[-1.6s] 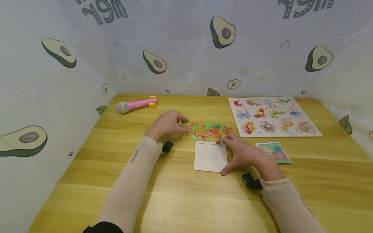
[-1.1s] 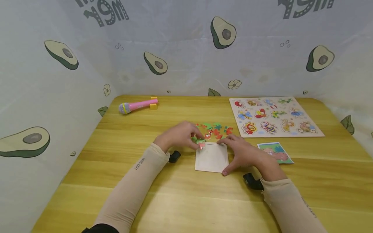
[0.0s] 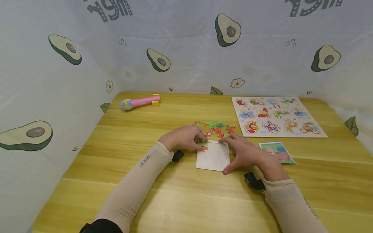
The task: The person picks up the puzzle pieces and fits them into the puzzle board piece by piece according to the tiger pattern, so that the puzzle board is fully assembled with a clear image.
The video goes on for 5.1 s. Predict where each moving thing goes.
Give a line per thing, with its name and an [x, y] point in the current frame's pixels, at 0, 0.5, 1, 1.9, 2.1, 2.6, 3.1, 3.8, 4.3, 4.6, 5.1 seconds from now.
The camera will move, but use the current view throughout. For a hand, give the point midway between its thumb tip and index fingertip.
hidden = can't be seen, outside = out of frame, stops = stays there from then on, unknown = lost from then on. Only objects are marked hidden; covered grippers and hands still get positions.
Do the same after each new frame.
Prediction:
right hand: [227, 157] [227, 157] [227, 157] [227, 157] [227, 154] [222, 135] [215, 127] [215, 126] [214, 127] [214, 126] [217, 125]

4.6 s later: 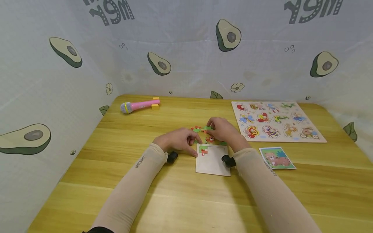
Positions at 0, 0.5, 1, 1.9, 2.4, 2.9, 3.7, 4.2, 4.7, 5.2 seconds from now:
light green edge puzzle piece: [209, 128] [209, 128] [212, 143] [209, 149] [211, 150] stops
right hand: [214, 130] [217, 129] [222, 144] [219, 150] [218, 152] [219, 153] [218, 150] [220, 152] [219, 152] [227, 146]

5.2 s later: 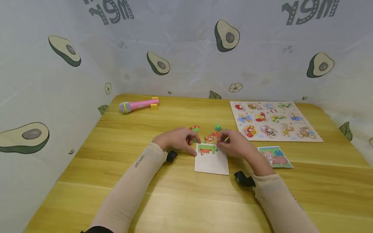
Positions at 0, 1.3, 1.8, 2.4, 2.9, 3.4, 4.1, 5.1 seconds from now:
corner puzzle piece with teal leaves: [218, 128] [218, 128] [218, 129] [219, 131] [219, 143] [218, 150] stops
right hand: [225, 144] [227, 128] [227, 128] [227, 131] [227, 143] [227, 151] stops

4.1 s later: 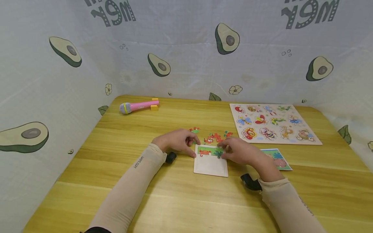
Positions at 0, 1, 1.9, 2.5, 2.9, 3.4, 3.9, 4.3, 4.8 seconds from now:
tiger face puzzle piece: [208, 140] [208, 140] [208, 140] [208, 140] [209, 140] [208, 138] [202, 156] stops
left hand: [205, 152] [204, 149] [201, 143] [211, 139] [214, 142] [214, 141] [207, 156] [207, 160] [207, 161]

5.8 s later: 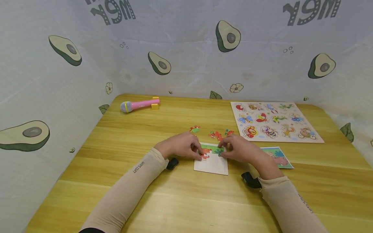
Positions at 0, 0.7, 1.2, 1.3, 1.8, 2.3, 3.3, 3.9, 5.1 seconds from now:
orange tiger body puzzle piece: [216, 135] [216, 135] [216, 135] [216, 135] [215, 134] [216, 133] [216, 148] [212, 155] [212, 155]
right hand: [227, 153] [227, 151] [223, 136] [222, 135] [221, 136] [222, 133] [224, 147] [221, 154] [218, 157]

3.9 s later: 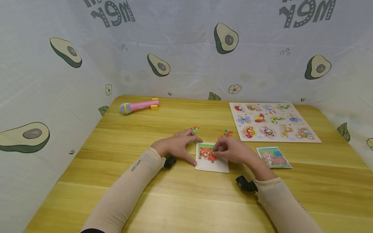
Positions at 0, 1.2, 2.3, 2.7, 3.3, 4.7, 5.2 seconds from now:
right hand: [221, 154] [218, 158] [218, 158] [219, 155] [236, 138] stops

